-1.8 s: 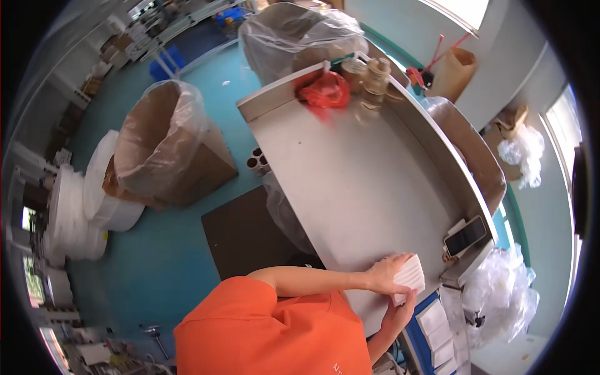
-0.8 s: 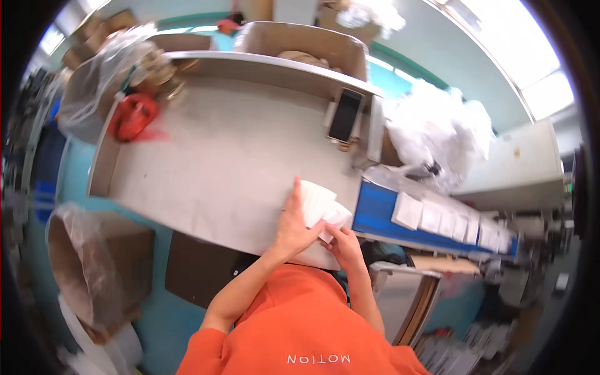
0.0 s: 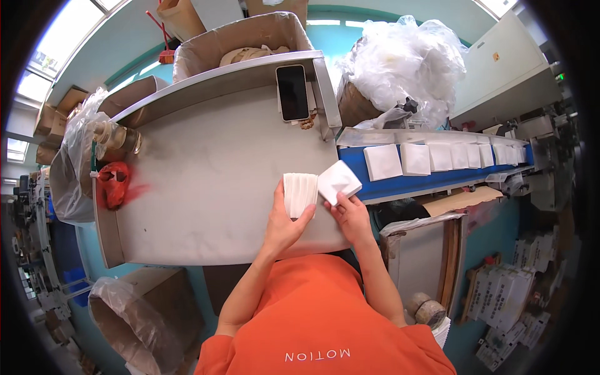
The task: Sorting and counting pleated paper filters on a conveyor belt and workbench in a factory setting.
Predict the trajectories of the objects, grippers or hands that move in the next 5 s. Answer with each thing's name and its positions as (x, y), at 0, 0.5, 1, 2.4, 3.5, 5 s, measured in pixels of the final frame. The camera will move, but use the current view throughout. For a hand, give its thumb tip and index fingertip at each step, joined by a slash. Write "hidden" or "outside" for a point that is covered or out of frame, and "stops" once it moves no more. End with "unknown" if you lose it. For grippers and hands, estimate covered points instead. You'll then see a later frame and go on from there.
small stack of white folded filters: (300, 194) (297, 193) (302, 192) (335, 172) hidden hidden
long row of white folded filters: (441, 332) (441, 332) (441, 332) (441, 332) (441, 332) (444, 352)
white folded filter pack: (339, 181) (322, 197) (315, 190) hidden hidden hidden
left hand: (312, 206)/(282, 179) (312, 207)/(289, 179) (309, 205)/(296, 181) (328, 185)/(338, 170) (448, 257)/(456, 244) (446, 294)/(452, 264)
right hand: (340, 192)/(333, 191) (323, 200)/(317, 200) (316, 196)/(311, 194) (333, 239)/(329, 237) outside (416, 367)/(416, 363)

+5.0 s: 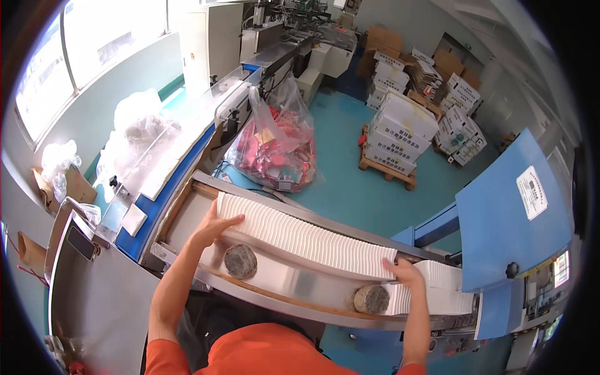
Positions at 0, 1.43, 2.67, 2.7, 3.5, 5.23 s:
long row of white folded filters: (302, 241) (104, 327) (106, 315) stops
left hand: (250, 218)/(236, 201) outside (94, 368)/outside (94, 368)/outside (93, 365)/(92, 374) (89, 354)/(88, 364)
right hand: (384, 264)/(385, 261) (124, 264)/(130, 269) (127, 255)/(132, 258) (124, 260)/(129, 261) (132, 264)/(136, 269) (131, 272)/(136, 277)

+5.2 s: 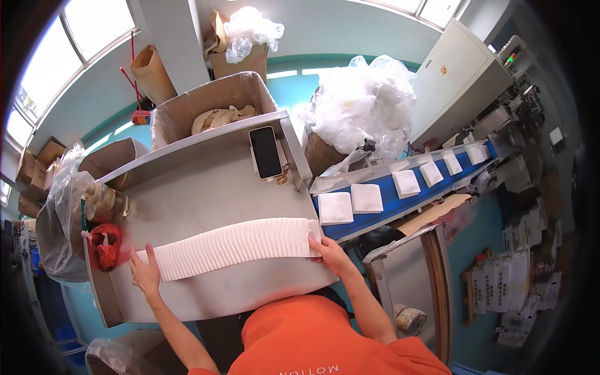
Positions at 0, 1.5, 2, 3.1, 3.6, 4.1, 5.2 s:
long row of white folded filters: (232, 245) (238, 248) (239, 248) (244, 248) stops
white folded filter pack: hidden hidden hidden hidden (330, 212) (394, 186) (394, 186)
left hand: (148, 246)/(131, 246) (155, 263)/(131, 262) (158, 260)/(137, 259) (164, 255)/(141, 255) (166, 254)/(143, 254) (163, 253)/(143, 252) (171, 249)/(148, 252)
right hand: (310, 239)/(304, 242) (303, 240)/(295, 242) (298, 232)/(301, 230) (307, 227)/(306, 226) (320, 225)/(311, 226) (307, 228)/(301, 230) (304, 233)/(298, 237)

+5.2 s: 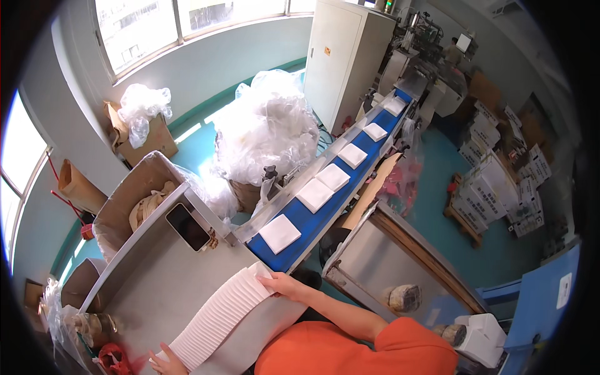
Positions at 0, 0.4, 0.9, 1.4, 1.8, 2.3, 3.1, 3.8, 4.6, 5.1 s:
white folded filter pack: (262, 272) (260, 257) (257, 255) (257, 255) (257, 255) (257, 255) hidden hidden hidden hidden
white folded filter pack: hidden hidden hidden hidden hidden (266, 245) (361, 151) (361, 151) (361, 151) hidden
white folded filter pack: hidden hidden hidden hidden hidden hidden hidden hidden (262, 277) (293, 220)
left hand: (163, 344)/(150, 355) (165, 346)/(151, 357) (163, 347)/(149, 353) (163, 345)/(149, 352) (168, 346)/(155, 357) (155, 356)/(155, 353) (165, 346)/(154, 350) (166, 346)/(155, 350) stops
right hand: (258, 278)/(257, 283) (256, 270)/(255, 277) (250, 272)/(252, 283) (254, 273)/(252, 279) (255, 274)/(257, 272) (276, 255)/(273, 261) (249, 281)/(251, 277) (254, 276)/(252, 282) (263, 281)/(259, 282) (252, 278)/(250, 283)

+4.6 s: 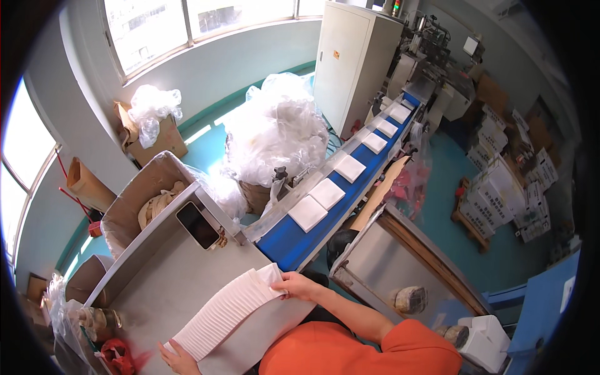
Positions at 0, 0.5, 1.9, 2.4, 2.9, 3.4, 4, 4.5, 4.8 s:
white folded filter pack: (270, 276) (303, 220) hidden hidden hidden hidden hidden hidden hidden
white folded filter pack: hidden hidden (274, 247) (364, 172) stops
white folded filter pack: hidden hidden hidden hidden (290, 252) (386, 137) stops
white folded filter pack: hidden hidden hidden hidden hidden (297, 265) (371, 154) stops
left hand: (173, 341)/(163, 346) (175, 339)/(163, 343) (177, 337)/(163, 338) (175, 335)/(162, 336) (173, 330)/(159, 330) (170, 333)/(159, 331) (173, 343)/(161, 337) (169, 341)/(161, 334) (165, 351)/(156, 345)
right hand: (270, 279)/(267, 281) (261, 276)/(258, 282) (283, 254)/(277, 258) (265, 277)/(262, 284) (279, 260)/(272, 265) (256, 289)/(255, 292) (251, 284)/(251, 289) (244, 292)/(250, 285) (256, 292)/(257, 296)

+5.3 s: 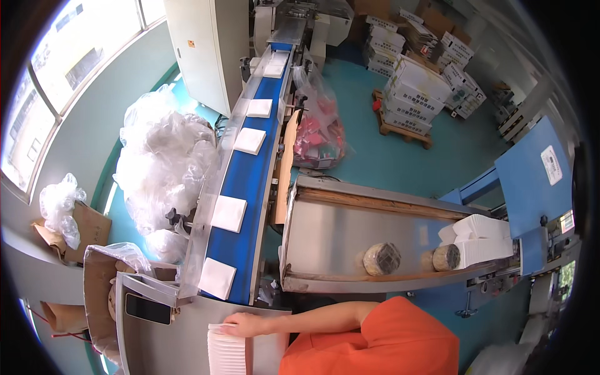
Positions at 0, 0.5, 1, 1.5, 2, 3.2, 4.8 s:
right hand: (221, 329)/(225, 329) (234, 323)/(230, 299) (235, 314)/(229, 296) (223, 334)/(223, 319) (226, 295)/(230, 302) (234, 294)/(235, 295) (224, 324)/(226, 320)

